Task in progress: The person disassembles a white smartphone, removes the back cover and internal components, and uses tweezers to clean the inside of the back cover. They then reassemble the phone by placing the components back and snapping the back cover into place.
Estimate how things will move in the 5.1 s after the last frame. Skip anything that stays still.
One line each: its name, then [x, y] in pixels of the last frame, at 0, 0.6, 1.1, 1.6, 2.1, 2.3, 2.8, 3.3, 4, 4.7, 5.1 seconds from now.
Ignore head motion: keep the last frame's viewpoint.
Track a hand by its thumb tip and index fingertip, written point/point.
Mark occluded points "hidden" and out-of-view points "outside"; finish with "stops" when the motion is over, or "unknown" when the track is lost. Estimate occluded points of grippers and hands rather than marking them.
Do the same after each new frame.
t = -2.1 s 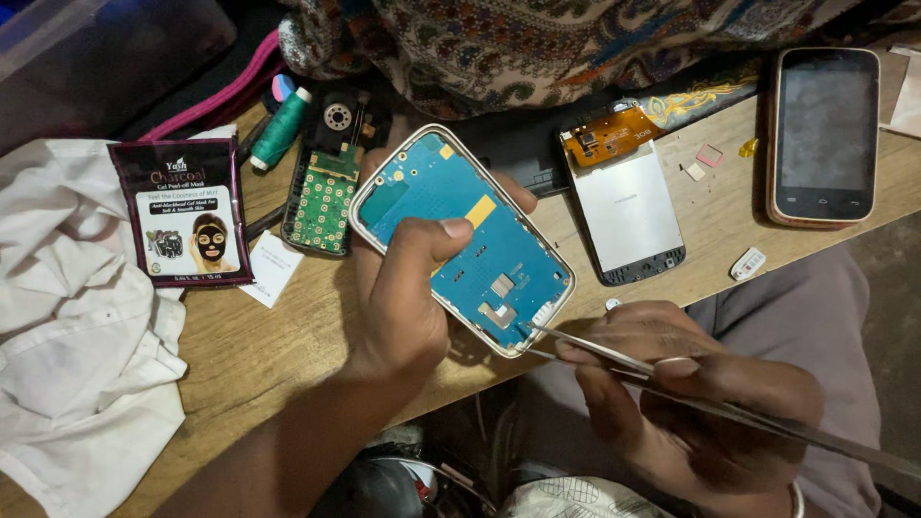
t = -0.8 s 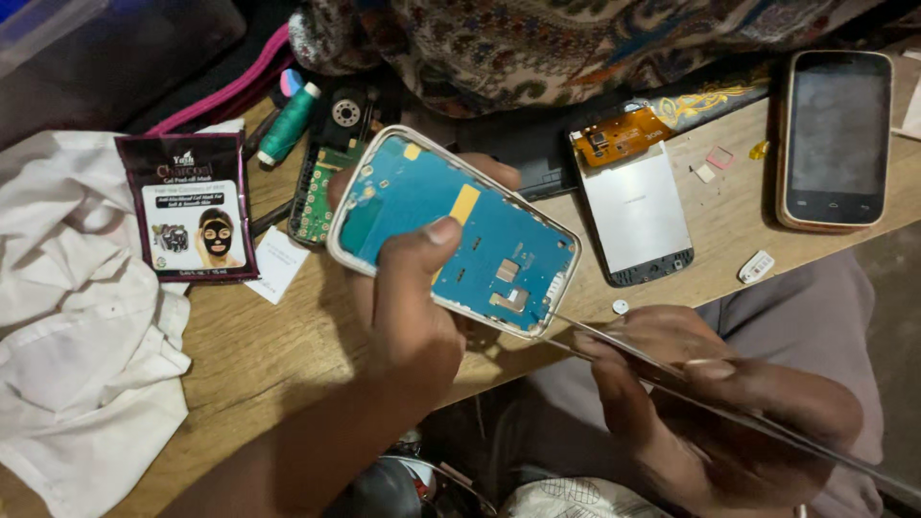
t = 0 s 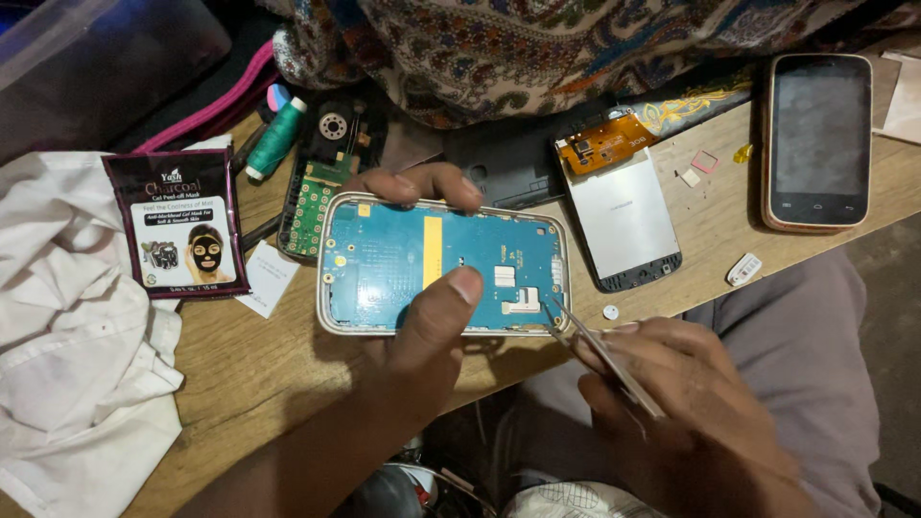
white phone body with blue circuit board: [443, 266] [451, 264] [487, 316] [497, 301] [477, 277] [488, 279] [493, 280] [494, 283] [466, 256] [455, 294] [474, 326]
metal tweezers: [633, 388] [686, 390] [776, 363] [766, 351] [677, 430] [687, 436] [594, 422] [583, 438] [740, 426] [718, 390] [651, 386]
left hand: [469, 281]/[415, 202] [463, 264]/[446, 176] [394, 255]/[553, 221] [387, 183]/[543, 178] [373, 176]/[496, 145] [385, 177]/[506, 154] [407, 183]/[516, 162] [416, 182]/[522, 166] [334, 165]/[450, 102] [327, 267]/[436, 194] [396, 333]/[419, 205]
right hand: [577, 383]/[590, 350] [594, 365]/[635, 332] [704, 327]/[801, 319] [693, 337]/[779, 316] [567, 421]/[620, 428] [582, 423]/[647, 429] [548, 426]/[579, 408] [541, 441]/[577, 430] [657, 388]/[728, 376] [617, 346]/[682, 331] [619, 393]/[643, 345]

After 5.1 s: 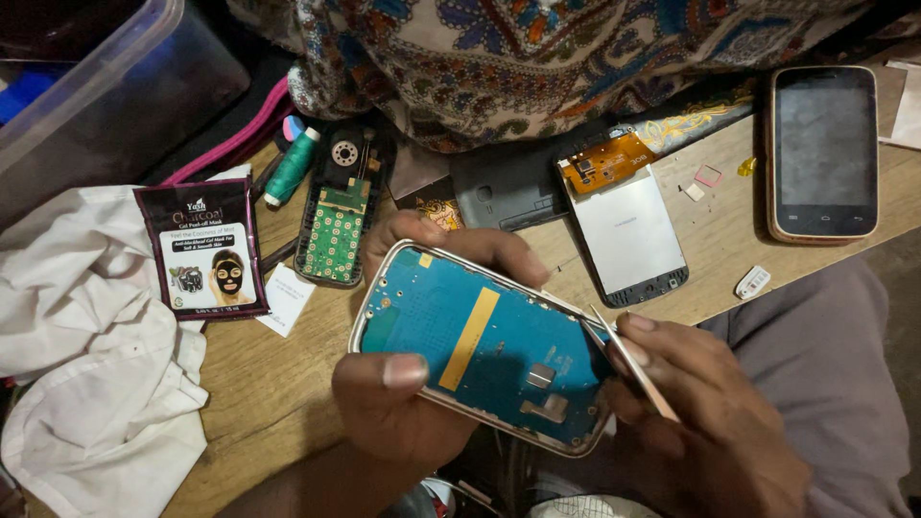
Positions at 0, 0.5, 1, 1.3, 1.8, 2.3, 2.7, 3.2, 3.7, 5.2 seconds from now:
white phone body with blue circuit board: [485, 347] [466, 329] [461, 314] [462, 321] [466, 324] [505, 263] [513, 260] [523, 261] [523, 266] [537, 272]
metal tweezers: [662, 403] [651, 394] [716, 357] [704, 344] [691, 366] [705, 379] [703, 410] [637, 395] [638, 405] [602, 409]
left hand: [413, 355]/[433, 233] [420, 353]/[495, 269] [412, 309]/[502, 255] [409, 310]/[499, 256] [420, 322]/[494, 268] [511, 252]/[404, 160] [557, 316]/[415, 172] [588, 358]/[463, 165] [574, 373]/[436, 176] [588, 389]/[462, 167]
right hand: [632, 409]/[653, 363] [615, 385]/[618, 363] [639, 341]/[671, 339] [645, 347]/[670, 342] [640, 347]/[671, 353] [657, 345]/[673, 335] [624, 339]/[614, 295] [612, 387]/[617, 342] [605, 405]/[592, 340] [589, 435]/[574, 379]

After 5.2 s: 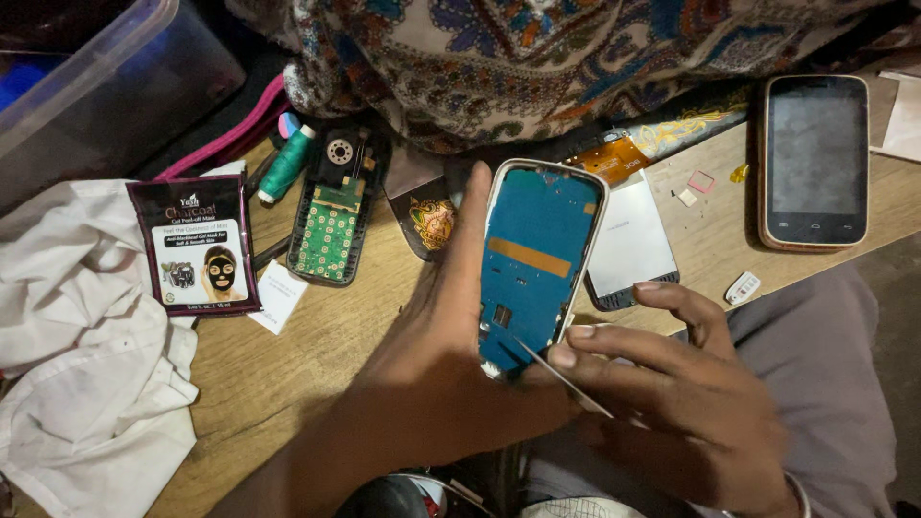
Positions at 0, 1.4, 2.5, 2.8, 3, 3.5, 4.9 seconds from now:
white phone body with blue circuit board: [535, 268] [577, 270] [544, 250] [547, 256] [550, 247] [569, 270] [575, 267]
metal tweezers: [597, 406] [752, 328] hidden hidden [851, 233] hidden [807, 159]
left hand: [583, 385]/[462, 160] [579, 398]/[513, 173] [553, 343]/[528, 168] [543, 343]/[535, 168] [550, 353]/[533, 168] [524, 348]/[555, 199] [533, 382]/[529, 170]
right hand: [583, 431]/[569, 375] [691, 331]/[785, 298] [708, 306]/[682, 298] [727, 307]/[701, 291] [775, 302]/[718, 323] [720, 306]/[701, 340] [646, 286]/[678, 282]

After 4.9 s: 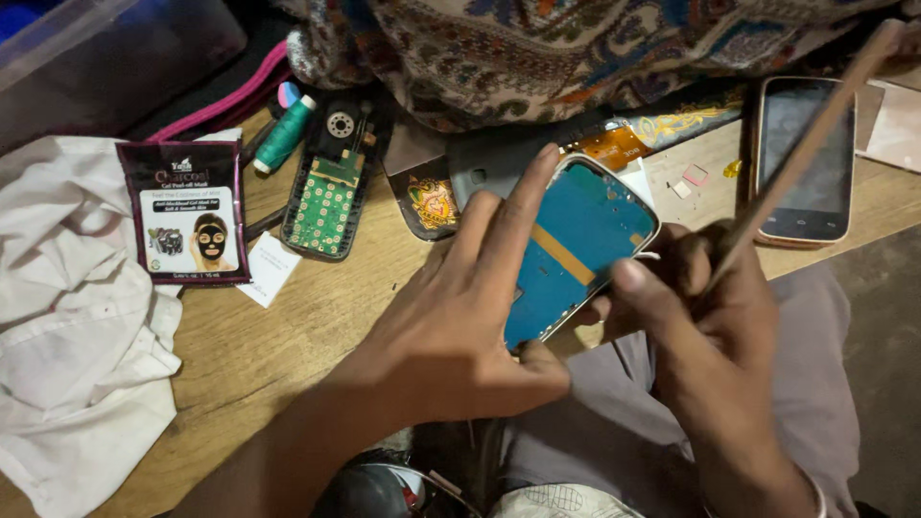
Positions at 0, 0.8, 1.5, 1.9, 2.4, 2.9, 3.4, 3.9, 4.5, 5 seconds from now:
white phone body with blue circuit board: [571, 256] [553, 287] [474, 222] [459, 220] [462, 220] [468, 221] [476, 219] [479, 227] [468, 236] [470, 242]
metal tweezers: [799, 155] [811, 157] [676, 396] [638, 384] [639, 381] [648, 376] [642, 378] [661, 363] [623, 382] [635, 381]
left hand: [527, 369]/[529, 158] [577, 290]/[589, 227] [396, 174]/[507, 199] [380, 182]/[488, 199] [386, 186]/[496, 206] [387, 185]/[505, 210] [401, 183]/[511, 205] [400, 188]/[482, 215] [386, 216]/[478, 210] [386, 220]/[476, 207]
right hand: [640, 277]/[671, 274] [631, 289]/[690, 282] [594, 326]/[592, 293] [552, 344]/[577, 319] [542, 340]/[571, 314] [547, 345]/[581, 321] [546, 340]/[580, 319] [567, 324]/[616, 299] [554, 330]/[580, 299] [552, 321]/[593, 304]

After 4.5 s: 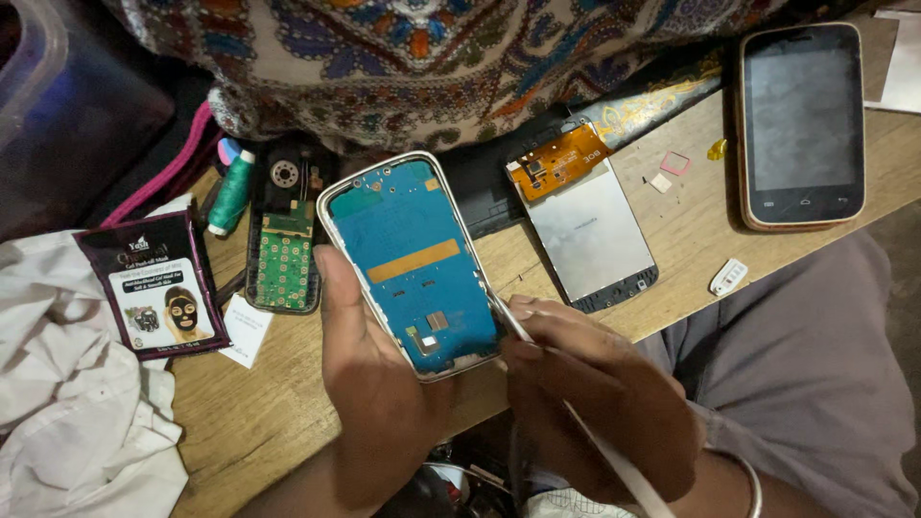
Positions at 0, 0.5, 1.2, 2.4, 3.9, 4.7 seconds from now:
white phone body with blue circuit board: [413, 266] [418, 271] [365, 238] [547, 304] [373, 246] [421, 240]
metal tweezers: [583, 424] [600, 417] [735, 357] [835, 403] hidden hidden
left hand: [318, 260]/[421, 236] [322, 263]/[419, 232] [301, 223]/[393, 210] [518, 317]/[518, 280] [360, 266]/[411, 165] [327, 218]/[451, 164]
right hand: [511, 364]/[525, 335] [512, 350]/[546, 334] [664, 323]/[676, 284] [681, 283]/[764, 303] outside [675, 193]/[711, 131]

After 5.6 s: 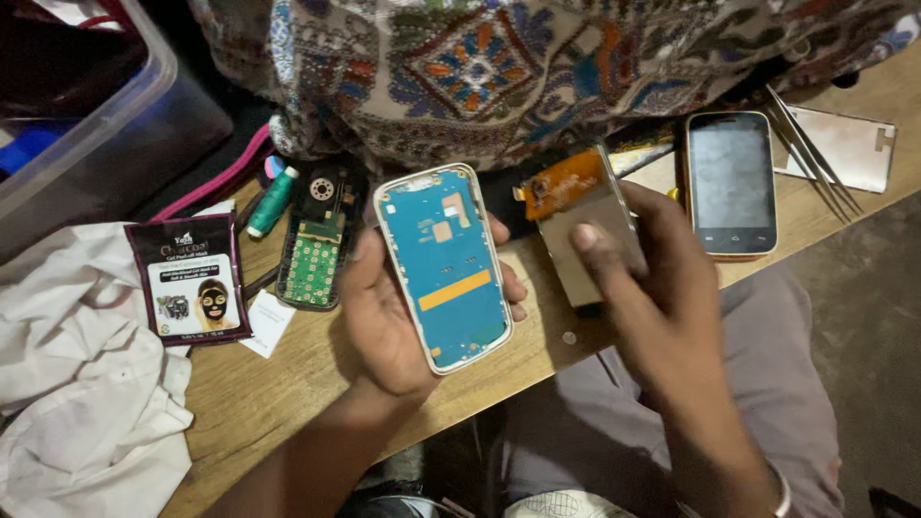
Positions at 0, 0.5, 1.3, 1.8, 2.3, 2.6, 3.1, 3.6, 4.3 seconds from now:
white phone body with blue circuit board: [443, 268] [468, 273] [498, 278] [503, 273] [503, 266] [502, 264] [479, 256] [474, 243] [571, 254]
phone screen panel with orange flex cable: [586, 227] [573, 254] [559, 259] [521, 259] [520, 256] [519, 253] [480, 260] [473, 246] [571, 267]
left hand: [362, 234]/[463, 208] [408, 242]/[473, 204] [475, 275]/[481, 195] [475, 263]/[476, 193] [477, 277]/[485, 200] [474, 280]/[481, 200] [439, 242]/[471, 211] [419, 239]/[435, 186] [500, 296]/[491, 251]
right hand: [589, 232]/[605, 190] [583, 279]/[613, 237] [563, 291]/[596, 239] [527, 316]/[531, 245] [519, 319]/[523, 251] [514, 321]/[517, 252] [526, 320]/[559, 241] [555, 324]/[545, 274] [647, 294]/[630, 274]

